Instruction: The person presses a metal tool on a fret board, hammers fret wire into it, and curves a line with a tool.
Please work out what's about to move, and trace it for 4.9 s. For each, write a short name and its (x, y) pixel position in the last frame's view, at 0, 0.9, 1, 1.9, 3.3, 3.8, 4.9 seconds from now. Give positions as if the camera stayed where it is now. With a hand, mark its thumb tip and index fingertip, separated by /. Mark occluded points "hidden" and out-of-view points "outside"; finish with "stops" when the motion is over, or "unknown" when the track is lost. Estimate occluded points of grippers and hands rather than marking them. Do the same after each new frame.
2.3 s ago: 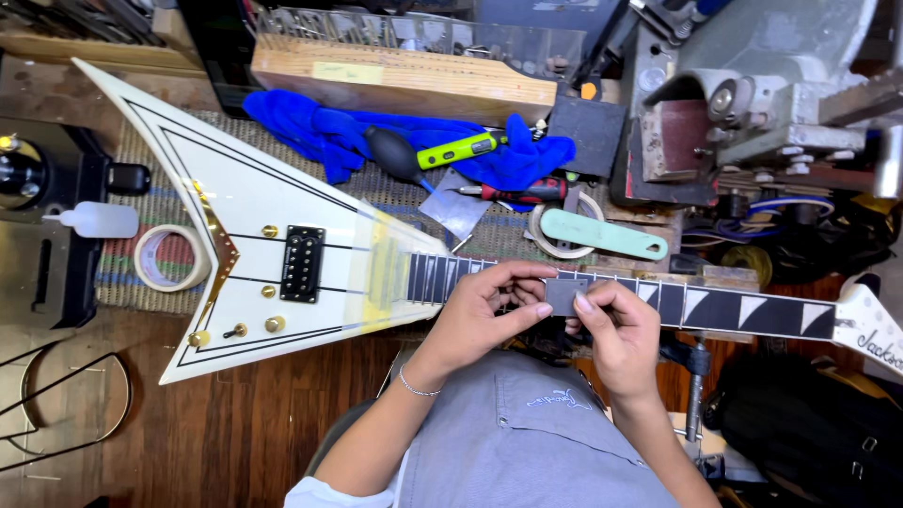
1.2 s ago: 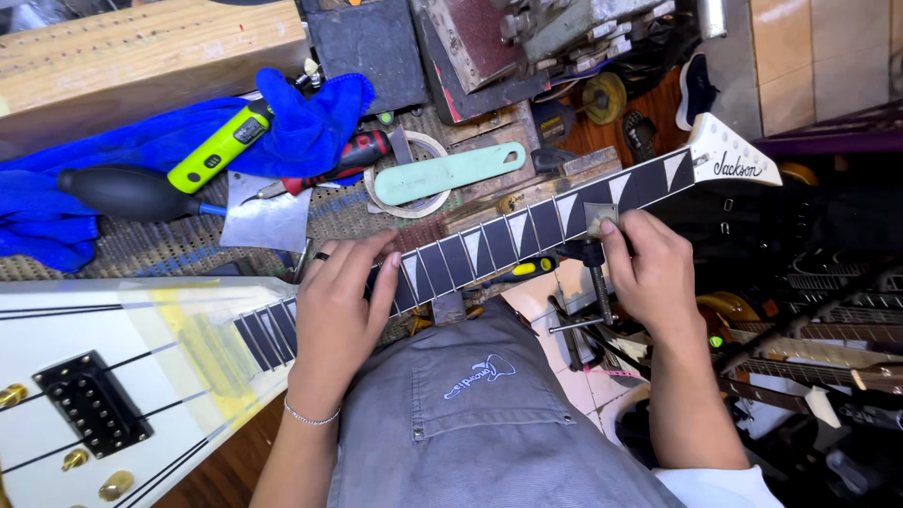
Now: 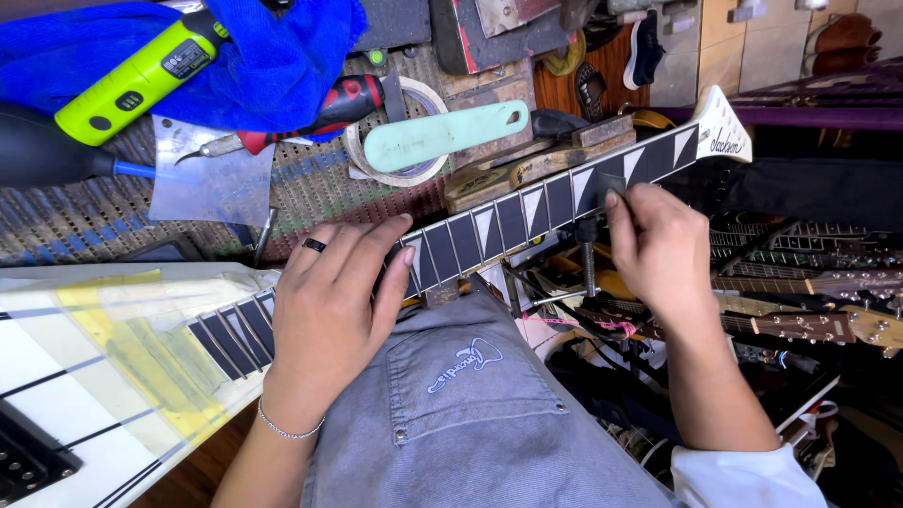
left hand: (405, 251)/(412, 223) (407, 255)/(405, 228) (408, 257)/(405, 230) (396, 269)/(395, 246) (396, 254)/(393, 242) (398, 249)/(393, 240) (411, 257)/(400, 262)
right hand: (616, 198)/(630, 233) (611, 190)/(626, 224) (611, 188)/(628, 220) (612, 195)/(640, 227) (603, 184)/(626, 210) (642, 190)/(636, 225) (738, 205)/(668, 206)

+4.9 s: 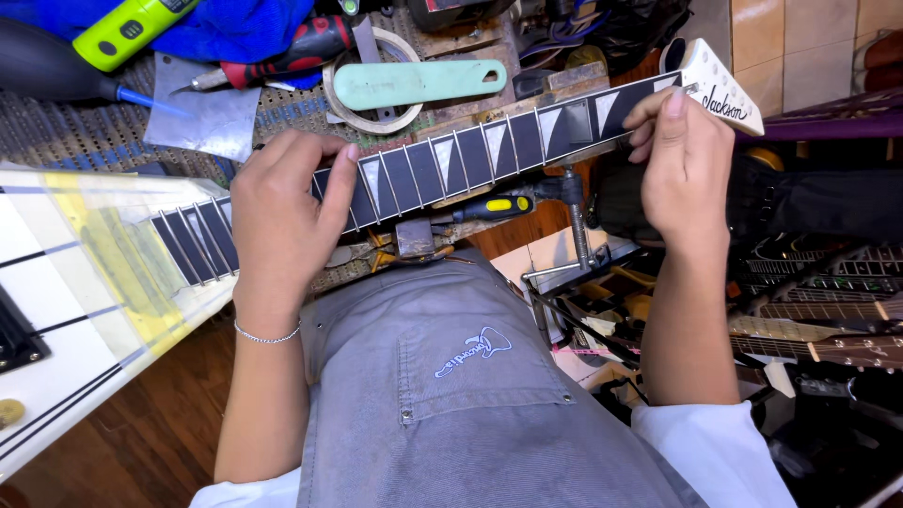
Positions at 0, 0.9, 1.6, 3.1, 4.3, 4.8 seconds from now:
left hand: (347, 149)/(343, 162) (423, 142)/(422, 129) (599, 154)/(607, 103) (593, 158)/(597, 112) (590, 151)/(598, 102) (475, 71)/(458, 5)
right hand: (680, 97)/(628, 130) (553, 254)/(553, 252) (563, 250)/(557, 249) (556, 249)/(558, 256) (591, 175)/(598, 136) (582, 177)/(591, 140)

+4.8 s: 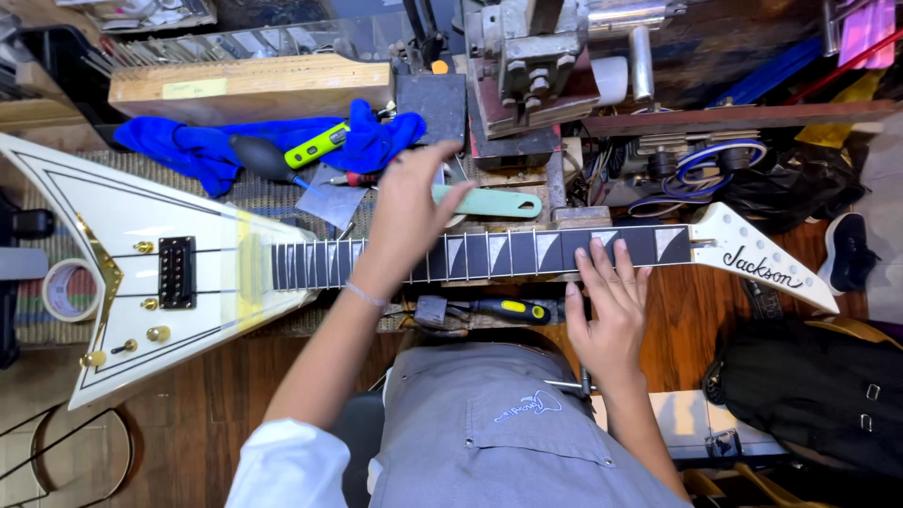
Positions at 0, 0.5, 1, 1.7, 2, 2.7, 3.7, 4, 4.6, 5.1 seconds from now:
piece of fret wire: hidden hidden hidden hidden (90, 47) (490, 301) (564, 244) stops
left hand: (470, 186)/(459, 147) (443, 129)/(437, 77) (222, 163)/(219, 153) (138, 71)/(136, 83) (115, 50)/(118, 66) (494, 309)/(495, 296) (545, 272)/(553, 250) (539, 272)/(552, 249) (535, 272)/(558, 250) (539, 271)/(562, 251)
right hand: (571, 286)/(576, 254) (572, 286)/(577, 257) (568, 282)/(575, 253) (570, 279)/(583, 252) (572, 278)/(583, 251) (485, 331)/(495, 274) (569, 274)/(567, 226) (570, 278)/(560, 228) (571, 277)/(560, 225) (549, 306)/(569, 251)

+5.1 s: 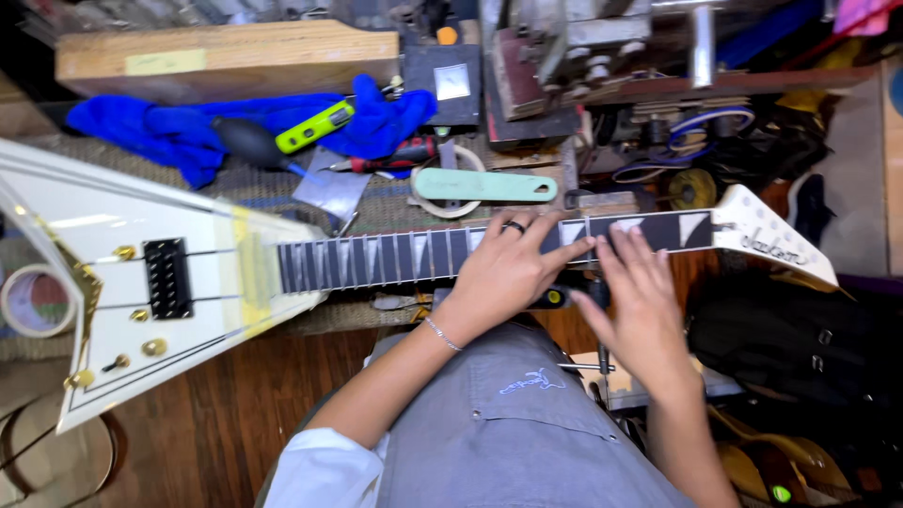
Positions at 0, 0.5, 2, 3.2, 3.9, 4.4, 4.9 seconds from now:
block-head hammer with black and yellow handle: (547, 298) (547, 298) (547, 298) (475, 324) (622, 290) (621, 284) (616, 280)
left hand: (563, 263)/(587, 243) (562, 263)/(587, 240) (558, 275)/(579, 244) (595, 229)/(572, 221) (591, 226)/(573, 210) (585, 224)/(577, 212) (584, 219)/(578, 211)
right hand: (571, 298)/(593, 242) (578, 303)/(608, 254) (565, 292)/(586, 253) (514, 341)/(505, 319) (598, 335)/(646, 299) (601, 330)/(637, 289) (595, 323)/(623, 276)

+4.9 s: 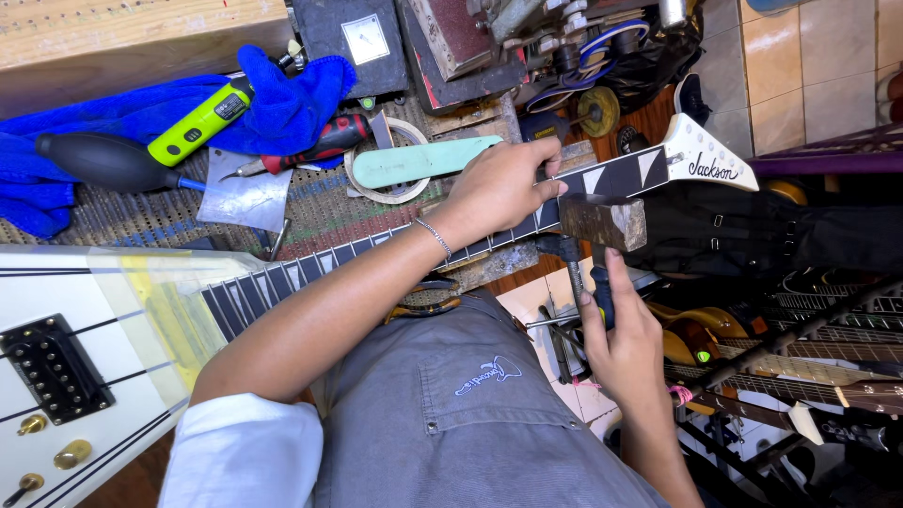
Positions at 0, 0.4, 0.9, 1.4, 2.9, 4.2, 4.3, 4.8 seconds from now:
block-head hammer with black and yellow handle: (602, 247) (607, 259) (620, 261) (615, 226) (600, 238) (608, 262) (625, 265) (648, 272)
left hand: (559, 188)/(550, 180) (559, 191)/(550, 180) (556, 183)/(544, 172) (546, 236)/(538, 182) (514, 220)/(544, 176) (508, 219)/(542, 177) (508, 220)/(541, 177) (520, 227)/(547, 177)
right hand: (590, 295)/(611, 243) (586, 302)/(602, 270) (602, 309)/(626, 267) (603, 288)/(629, 233) (594, 295)/(612, 243) (591, 313)/(618, 268) (617, 316)/(653, 264) (621, 323)/(646, 295)

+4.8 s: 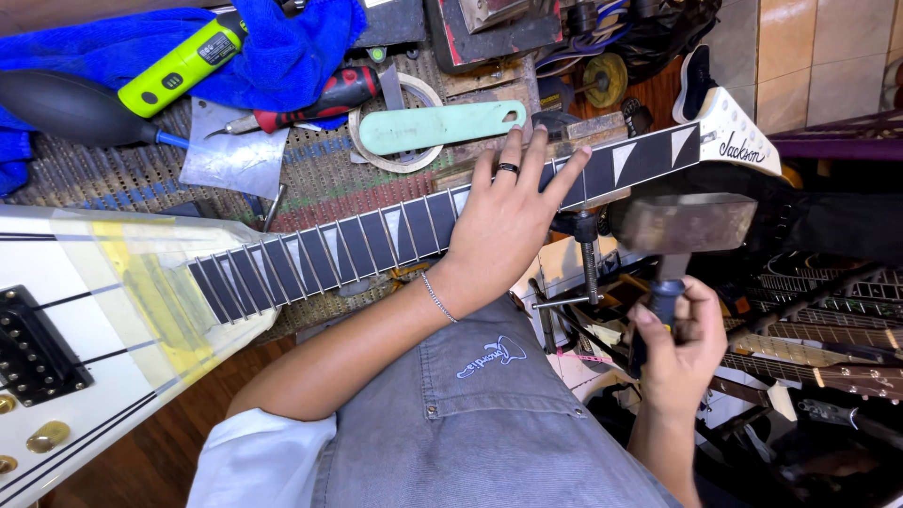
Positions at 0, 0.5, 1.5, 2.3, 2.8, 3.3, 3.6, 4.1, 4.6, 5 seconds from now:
block-head hammer with black and yellow handle: (676, 258) (624, 244) (632, 251) (633, 199) (621, 171) (640, 178) (631, 227) (644, 245) (610, 276) (539, 291)
left hand: (542, 205)/(581, 151) (539, 201)/(581, 151) (542, 195)/(581, 148) (557, 222)/(585, 192) (556, 221)/(581, 191) (553, 217)/(582, 177) (547, 199)/(579, 155) (544, 189)/(574, 138) (540, 198)/(584, 153) (584, 220)/(592, 179)
right hand: (643, 311)/(671, 282) (602, 285)/(638, 243) (610, 292)/(641, 257) (616, 256)/(654, 194) (608, 236)/(627, 173) (621, 241)/(655, 174) (616, 280)/(645, 226) (612, 293)/(644, 253) (595, 324)/(616, 284) (571, 314)/(553, 293)

